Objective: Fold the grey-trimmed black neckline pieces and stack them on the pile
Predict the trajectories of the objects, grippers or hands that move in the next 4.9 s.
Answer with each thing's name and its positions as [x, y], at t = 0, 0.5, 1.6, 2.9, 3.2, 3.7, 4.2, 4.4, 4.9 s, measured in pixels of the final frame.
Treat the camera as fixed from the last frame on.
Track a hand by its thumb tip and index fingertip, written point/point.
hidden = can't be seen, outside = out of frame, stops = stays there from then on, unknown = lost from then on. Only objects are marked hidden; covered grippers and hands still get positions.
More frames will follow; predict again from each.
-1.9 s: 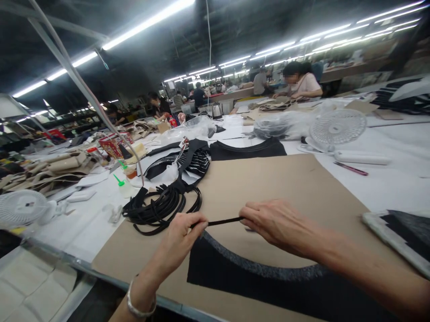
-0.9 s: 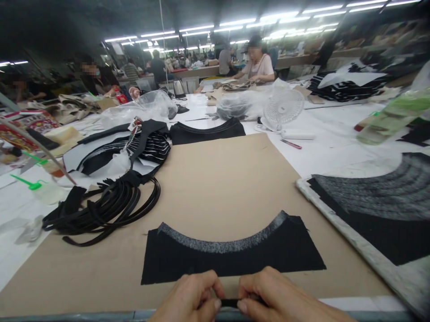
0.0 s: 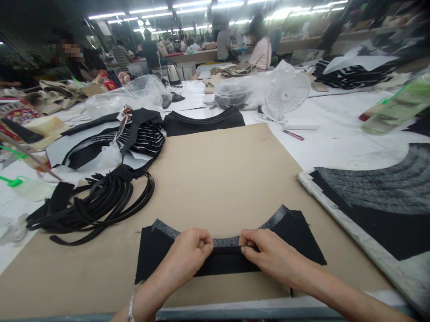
thin black strip: [227, 250] [230, 247] [231, 246] [231, 245] [233, 247] [237, 246] [230, 249] [231, 249] [233, 246]
left hand: [210, 246]/[211, 255] [217, 245]/[217, 249] [216, 244]/[217, 246] [215, 243]/[214, 243] [218, 243]/[224, 246] [220, 261]/[236, 247] [224, 270]/[242, 253] [223, 269]/[243, 253] [219, 270]/[237, 248]
right hand: [246, 248]/[245, 256] [246, 241]/[250, 250] [248, 240]/[250, 251] [246, 239]/[247, 243] [246, 240]/[248, 242] [247, 240]/[247, 241] [244, 240]/[244, 247] [246, 240]/[246, 249] [253, 240]/[252, 246]

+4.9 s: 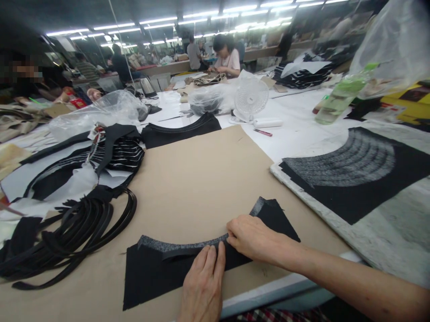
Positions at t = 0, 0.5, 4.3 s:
right hand: [235, 235]/[236, 241] [250, 228]/[254, 228] [270, 215]/[259, 212]

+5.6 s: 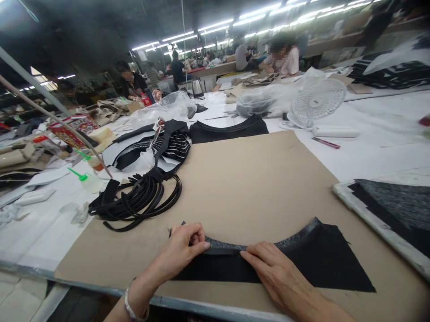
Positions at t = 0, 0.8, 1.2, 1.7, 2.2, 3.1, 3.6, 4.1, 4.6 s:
left hand: [210, 243]/[203, 247] [202, 240]/[198, 245] [202, 239]/[198, 243] [203, 236]/[200, 243] [189, 232]/[192, 231] [188, 229]/[185, 222] [180, 242]/[190, 231] [181, 230]/[187, 228] [185, 231]/[193, 228]
right hand: [258, 263]/[241, 259] [260, 263]/[238, 257] [260, 264]/[237, 256] [243, 262]/[224, 255] [224, 259]/[215, 257] [226, 261]/[211, 248] [225, 262]/[211, 249] [227, 262]/[209, 250] [199, 243]/[198, 235]

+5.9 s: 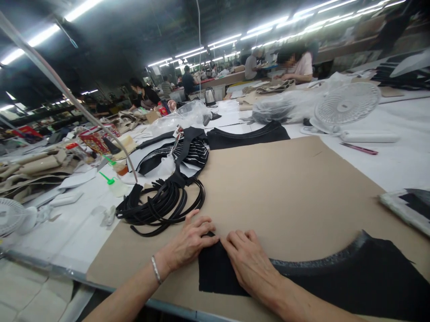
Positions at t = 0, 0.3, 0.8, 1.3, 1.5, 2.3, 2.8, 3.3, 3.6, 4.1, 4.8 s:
grey-trimmed black neckline piece: [289, 286] [289, 285] [290, 286] [289, 285] [289, 285] [285, 283] [283, 282] stops
left hand: [206, 237]/[222, 241] [203, 235]/[219, 236] [197, 242]/[212, 240] [201, 246]/[214, 239] [204, 248]/[214, 239] [201, 237]/[207, 237] [201, 243]/[210, 237] [201, 245]/[210, 237] [200, 246]/[210, 237] [196, 244]/[210, 236] [197, 229]/[201, 230]
right hand: [234, 252]/[224, 248] [232, 254]/[221, 248] [223, 249]/[217, 243] [227, 248]/[214, 242] [227, 251]/[214, 242] [226, 250]/[214, 241] [224, 245]/[212, 233] [223, 245]/[213, 240] [223, 244]/[213, 239] [223, 249]/[211, 235] [221, 247]/[213, 241]

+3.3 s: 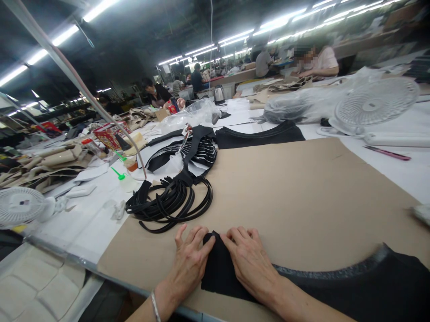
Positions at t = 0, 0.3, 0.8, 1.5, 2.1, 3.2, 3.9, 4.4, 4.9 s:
grey-trimmed black neckline piece: [298, 294] [297, 293] [296, 293] [295, 292] [298, 291] [298, 291] [299, 294] [320, 313] outside
left hand: [208, 247]/[218, 240] [207, 247]/[218, 239] [204, 245]/[218, 239] [205, 230]/[209, 232] [213, 223]/[211, 235] [208, 223]/[208, 232] [210, 243]/[211, 228] [221, 258]/[214, 253] [226, 275]/[222, 266]
right hand: [231, 249]/[221, 242] [231, 248]/[220, 242] [232, 253]/[218, 237] [230, 251]/[220, 243] [231, 253]/[222, 243] [231, 250]/[224, 245] [228, 252]/[226, 253] [227, 247]/[232, 265] [233, 260]/[235, 275]

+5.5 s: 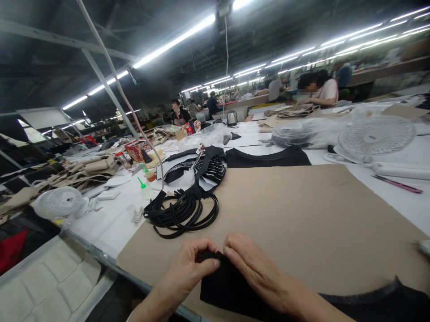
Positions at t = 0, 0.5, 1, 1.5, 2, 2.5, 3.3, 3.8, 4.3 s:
grey-trimmed black neckline piece: [299, 309] [299, 309] [301, 311] [302, 314] [296, 317] [297, 319] [296, 315] [295, 314] [288, 312]
left hand: [221, 264]/[219, 261] [220, 268]/[222, 266] [218, 268]/[220, 269] [221, 265]/[218, 263] [223, 263]/[215, 266] [221, 254]/[210, 266] [222, 251]/[211, 266] [223, 251]/[213, 265] [210, 245]/[203, 254]
right hand: [228, 249]/[230, 265] [224, 251]/[227, 264] [224, 253]/[227, 268] [223, 244]/[234, 265] [220, 255]/[233, 269] [221, 259]/[232, 275] [225, 261]/[231, 271] [229, 269]/[231, 273] [258, 302]/[247, 282]

